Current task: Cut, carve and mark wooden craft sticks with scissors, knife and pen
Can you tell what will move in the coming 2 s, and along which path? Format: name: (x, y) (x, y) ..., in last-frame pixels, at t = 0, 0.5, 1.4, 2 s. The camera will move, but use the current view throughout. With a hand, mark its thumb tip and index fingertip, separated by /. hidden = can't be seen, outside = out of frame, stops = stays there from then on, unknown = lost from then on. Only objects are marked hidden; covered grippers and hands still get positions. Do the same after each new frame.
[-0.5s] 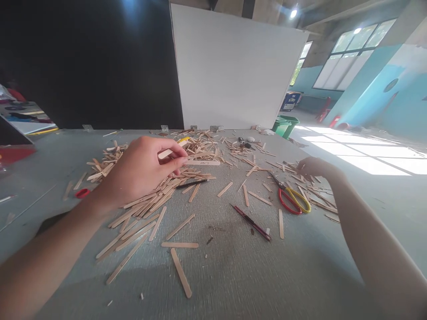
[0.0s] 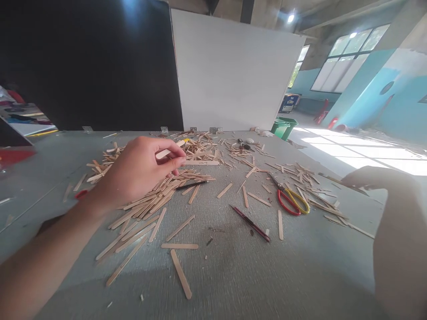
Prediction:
black pen: (192, 184) (192, 184) (194, 186) (225, 170)
pen-marked craft stick: (201, 163) (199, 162) (193, 162) (181, 149)
notched craft stick: (169, 149) (167, 149) (163, 147) (145, 135)
left hand: (187, 160)/(185, 162) (184, 158)/(183, 162) (179, 156)/(179, 161) (163, 146)/(166, 148)

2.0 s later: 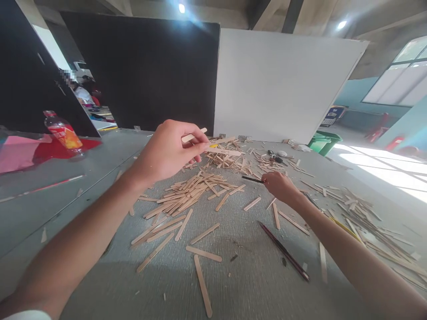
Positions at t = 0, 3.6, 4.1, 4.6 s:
pen-marked craft stick: (223, 152) (239, 163) (240, 164) (266, 240)
notched craft stick: (193, 135) (205, 144) (206, 143) (234, 234)
left hand: (208, 147)/(209, 150) (222, 156)/(220, 160) (228, 156)/(223, 163) (252, 238)/(253, 246)

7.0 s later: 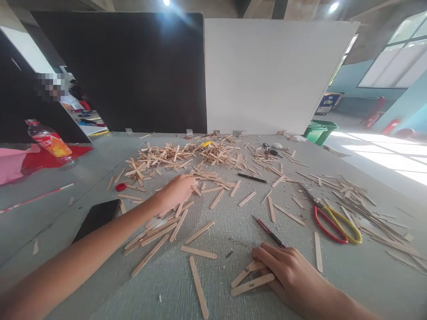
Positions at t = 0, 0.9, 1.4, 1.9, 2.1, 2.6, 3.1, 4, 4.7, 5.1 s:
bunch of craft sticks: (193, 185) (188, 184) (188, 186) (187, 187) (184, 184) (183, 171) (185, 171) (184, 178) (200, 184) (188, 171)
left hand: (197, 191)/(198, 184) (187, 184)/(187, 178) (186, 188)/(186, 183) (187, 185)/(187, 179) (186, 189)/(187, 184) (188, 176)/(187, 174) (189, 177)/(188, 174) (188, 177)/(188, 172) (198, 193)/(202, 182) (191, 174)/(191, 169)

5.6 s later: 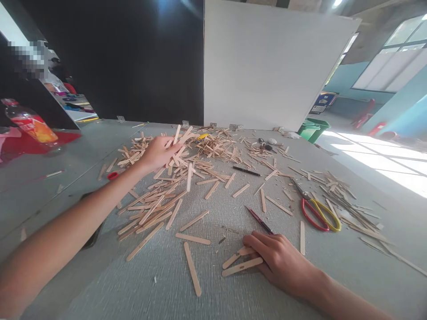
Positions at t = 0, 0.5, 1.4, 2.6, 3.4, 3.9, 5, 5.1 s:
red and yellow scissors: (314, 207) (314, 207) (314, 207) (243, 222) (271, 196) (285, 206) (282, 210) (282, 209)
notched craft stick: (235, 258) (235, 258) (235, 258) (235, 258) (235, 258) (241, 246) (239, 248) (240, 244)
bunch of craft sticks: (179, 142) (189, 146) (203, 174) (218, 181) (213, 187) stops
left hand: (185, 150)/(181, 148) (189, 155)/(183, 162) (198, 179)/(198, 174) (204, 191)/(210, 190) (204, 233)/(204, 241) (225, 259)/(230, 252) (223, 236)/(230, 247) (224, 232)/(228, 242)
right hand: (250, 251)/(247, 254) (247, 248)/(249, 255) (280, 212)/(271, 207) (251, 237)/(241, 230) (275, 211)/(274, 213) (273, 210)/(280, 205) stops

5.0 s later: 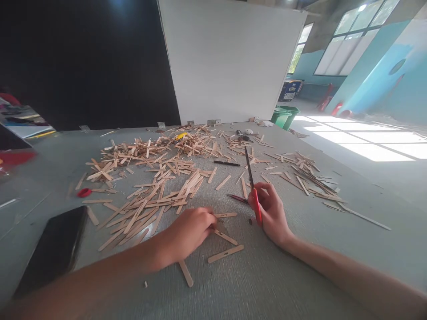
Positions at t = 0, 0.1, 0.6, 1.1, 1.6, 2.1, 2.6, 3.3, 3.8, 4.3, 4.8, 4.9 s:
red and yellow scissors: (254, 194) (254, 193) (271, 180) (292, 162) (283, 163) (282, 164) (279, 165) (278, 166) (278, 166) (276, 165) stops
pen-marked craft stick: (224, 215) (224, 215) (224, 215) (224, 215) (224, 215) (224, 215) (224, 215) (224, 215) (224, 215) (222, 217) (218, 233) (216, 229)
plain craft stick: (185, 271) (185, 271) (185, 271) (184, 266) (187, 264) stops
plain craft stick: (185, 236) (185, 236) (185, 236) (185, 236) (195, 237) (186, 242) (177, 246) (185, 240) (188, 242) stops
left hand: (209, 229)/(216, 237) (209, 225)/(215, 233) (209, 223)/(214, 228) (163, 261)/(174, 249) (173, 240)/(174, 246) (170, 259)/(166, 265) (171, 238)/(174, 240) (189, 240)/(181, 241) (180, 211)/(180, 215) (204, 218)/(205, 228) (210, 227)/(207, 230) (211, 231)/(207, 234)
right hand: (248, 196)/(253, 191) (248, 196)/(253, 191) (265, 186)/(272, 181) (283, 161)/(301, 157) (276, 165)/(289, 158) (275, 165)/(288, 158) (274, 167)/(286, 160) (273, 168)/(284, 160) (273, 168)/(284, 160) (272, 170)/(282, 161) stops

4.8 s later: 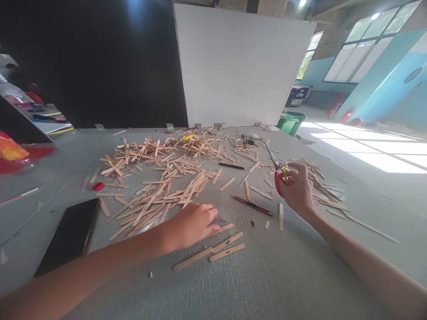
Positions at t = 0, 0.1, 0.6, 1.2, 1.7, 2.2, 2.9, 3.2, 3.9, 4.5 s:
red and yellow scissors: (278, 170) (278, 169) (278, 169) (276, 172) (289, 171) (265, 213) (268, 219) (265, 221) (260, 211) (245, 222)
pen-marked craft stick: (221, 229) (220, 226) (221, 206) (227, 196) (218, 174) (246, 160) (270, 198) (268, 200) (234, 144) (246, 155)
left hand: (213, 225)/(210, 228) (213, 229)/(210, 231) (214, 207)/(212, 219) (206, 202)/(218, 200) (203, 184)/(209, 197) (237, 166)/(237, 185) (264, 201)/(272, 234) (256, 202)/(259, 231) (225, 159)/(225, 177) (232, 164)/(229, 184)
right hand: (275, 175)/(286, 166) (275, 175)/(286, 166) (277, 176)/(285, 168) (273, 176)/(282, 169) (277, 169)/(282, 178) (285, 233)/(239, 224) (276, 255)/(242, 236) (271, 253)/(243, 246) (248, 222)/(257, 236) (250, 226)/(246, 228)

